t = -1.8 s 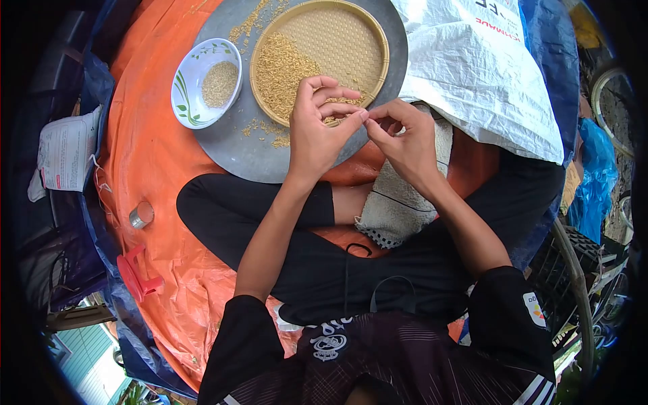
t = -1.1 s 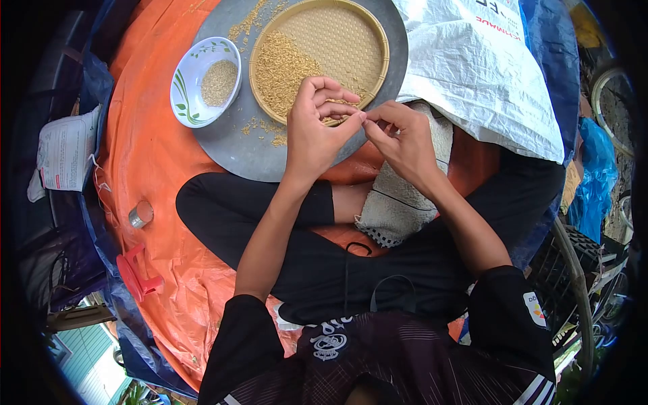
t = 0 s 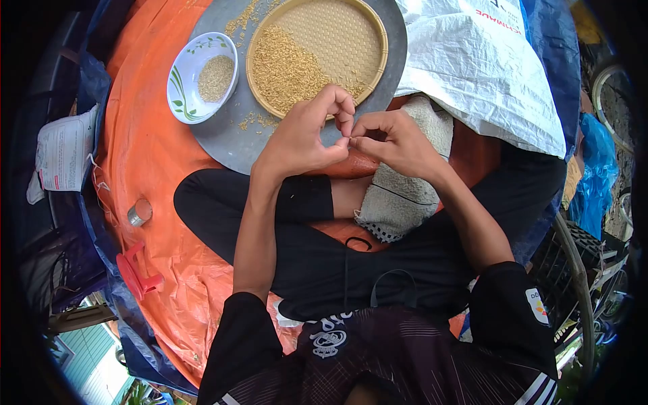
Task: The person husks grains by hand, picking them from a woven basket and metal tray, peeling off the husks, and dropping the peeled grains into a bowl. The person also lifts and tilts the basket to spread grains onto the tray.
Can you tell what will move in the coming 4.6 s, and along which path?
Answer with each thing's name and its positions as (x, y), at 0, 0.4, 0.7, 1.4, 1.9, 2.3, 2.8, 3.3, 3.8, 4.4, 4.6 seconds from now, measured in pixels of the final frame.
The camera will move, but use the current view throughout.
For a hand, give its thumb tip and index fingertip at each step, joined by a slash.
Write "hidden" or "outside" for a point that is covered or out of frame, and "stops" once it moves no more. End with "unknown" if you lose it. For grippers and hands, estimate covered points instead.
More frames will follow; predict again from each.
rice grain: hidden hidden hidden hidden hidden hidden hidden hidden (353, 108) (360, 119) (354, 120)
left hand: (345, 142)/(349, 114) (347, 142)/(351, 115) (353, 145)/(358, 117) (345, 153)/(356, 125) (353, 147)/(355, 124) (351, 135)/(347, 111) (240, 75)/(226, 77) (341, 94)/(343, 84) (347, 104)/(343, 85) (353, 119)/(355, 99) (348, 123)/(355, 100)
right hand: (355, 142)/(356, 143) (359, 143)/(362, 145) (364, 145)/(363, 154) (361, 151)/(357, 161) (364, 141)/(362, 154) (366, 137)/(363, 151) (352, 142)/(359, 146) (346, 141)/(357, 140) (361, 117)/(362, 111) (365, 125)/(365, 119) (365, 127)/(364, 120)

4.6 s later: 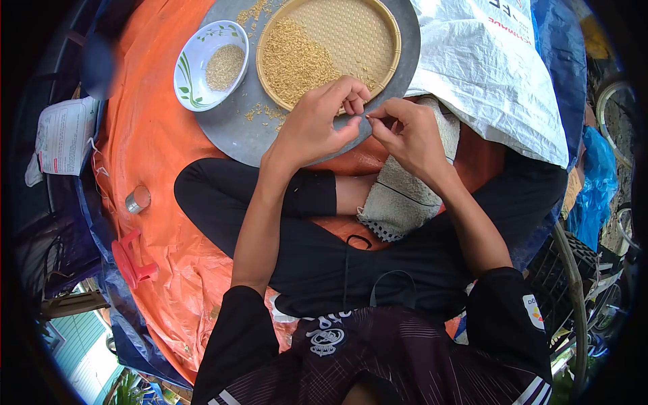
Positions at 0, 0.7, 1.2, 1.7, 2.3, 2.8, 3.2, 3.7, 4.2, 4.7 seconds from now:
rice grain: (364, 116) (364, 123) (371, 127) (370, 138) (366, 130) (363, 122) (369, 130) (367, 126) hidden hidden
left hand: (359, 119)/(367, 97) (361, 125)/(365, 106) (367, 127)/(375, 112) (366, 140)/(376, 114) (362, 119)/(359, 96) (360, 119)/(363, 98) (363, 128)/(368, 104) (363, 129)/(367, 106) (310, 108)/(304, 85) (308, 106)/(308, 95)
right hand: (375, 124)/(374, 117) (371, 130)/(371, 124) (378, 128)/(376, 133) (376, 139)/(375, 145) (377, 125)/(384, 122) (371, 124)/(367, 129) (369, 131)/(370, 140) (369, 130)/(367, 137) (377, 120)/(374, 121) (365, 129)/(373, 126)

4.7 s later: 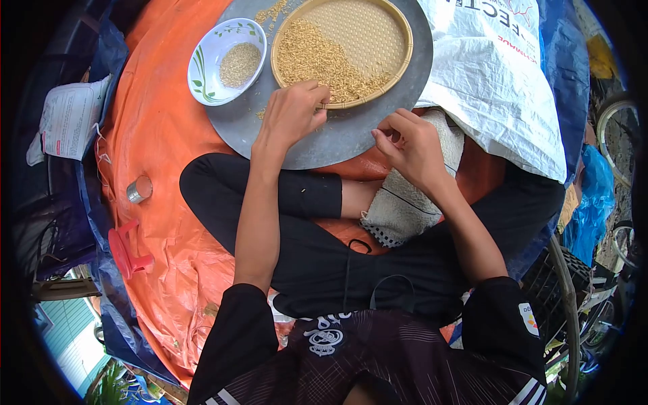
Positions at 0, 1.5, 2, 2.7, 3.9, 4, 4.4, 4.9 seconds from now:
round woven basket: (341, 50) (360, 8) (417, 26) (418, 26) (412, 34) stops
left hand: (321, 110)/(322, 99) (262, 71)/(259, 63) (278, 90)/(274, 80) (263, 114)/(260, 117) (287, 120)/(277, 119) (289, 121)/(285, 120) (290, 125)/(292, 122) (291, 124)/(291, 121)
right hand: (376, 135)/(384, 133) (426, 38)/(414, 34) (481, 76)/(468, 64) stops

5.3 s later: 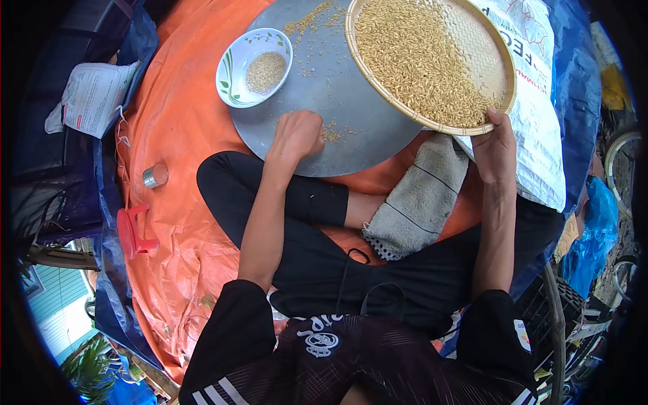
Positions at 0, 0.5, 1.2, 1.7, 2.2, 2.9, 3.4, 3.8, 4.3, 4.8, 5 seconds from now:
round woven basket: (430, 57) (423, 63) (379, 88) (372, 92) (360, 78) stops
rice grain: hidden hidden hidden hidden hidden hidden hidden (369, 114) (390, 140) stops
left hand: (310, 138)/(309, 134) (308, 114)/(303, 106) (279, 83)/(274, 78) (302, 100)/(302, 91) (301, 99)/(300, 93) (357, 117)/(363, 107) (354, 114)/(360, 105) (367, 115)/(365, 103) (388, 138)/(390, 123) (392, 140)/(389, 127) (386, 143)/(386, 132)
right hand: (490, 108)/(477, 91) (481, 110)/(466, 96) (427, 124)/(417, 114) (416, 123)/(412, 108) (429, 120)/(438, 92) (398, 141)/(396, 127) (394, 147)/(392, 134) (390, 146)/(390, 134) (392, 147)/(392, 140) stops

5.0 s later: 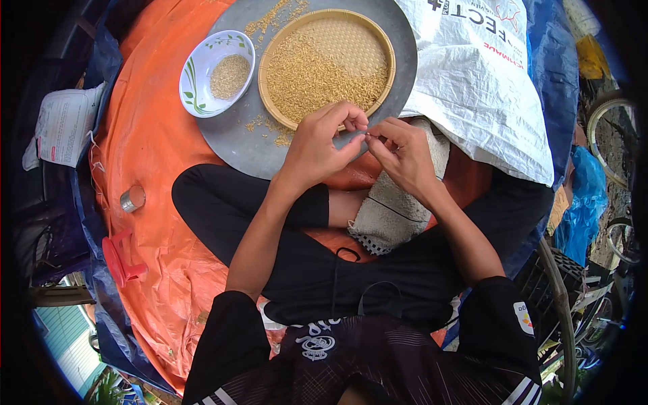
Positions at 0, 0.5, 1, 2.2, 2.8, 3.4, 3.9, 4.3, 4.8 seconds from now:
rice grain: (366, 135) (361, 148) (360, 151) hidden (367, 154) (367, 149) (367, 143) stops
left hand: (362, 136)/(361, 124) (354, 147)/(354, 136) (352, 150)/(354, 139) (366, 157)/(369, 155) (362, 156)/(360, 134) (364, 147)/(352, 127) (363, 141)/(348, 122) (365, 142)/(353, 123) (366, 144)/(354, 125)
right hand: (370, 141)/(369, 136) (364, 153)/(365, 149) (363, 156)/(365, 152) (378, 159)/(376, 172) (377, 155)/(374, 162) (371, 154)/(373, 151) (371, 147)/(371, 141) (372, 148)/(376, 145) (372, 145)/(380, 146)

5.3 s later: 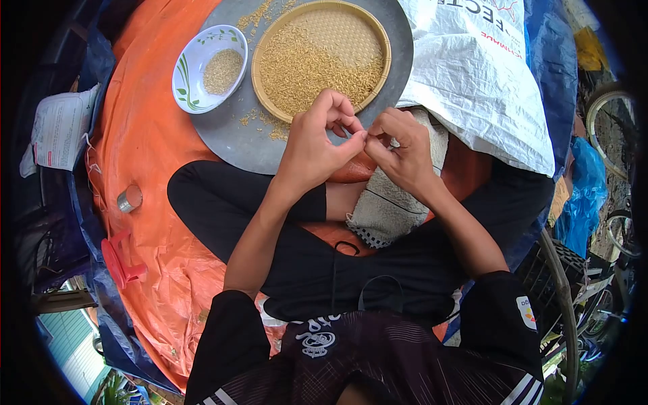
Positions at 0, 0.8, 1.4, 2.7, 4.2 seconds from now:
left hand: (363, 135)/(350, 116) (202, 71)/(193, 73) (237, 70)/(227, 68) (259, 69)/(247, 61) (323, 99)/(324, 91)
right hand: (367, 139)/(377, 139) (340, 148)/(345, 146) (583, 327)/(513, 358) (578, 333)/(504, 372) (459, 76)/(408, 99)

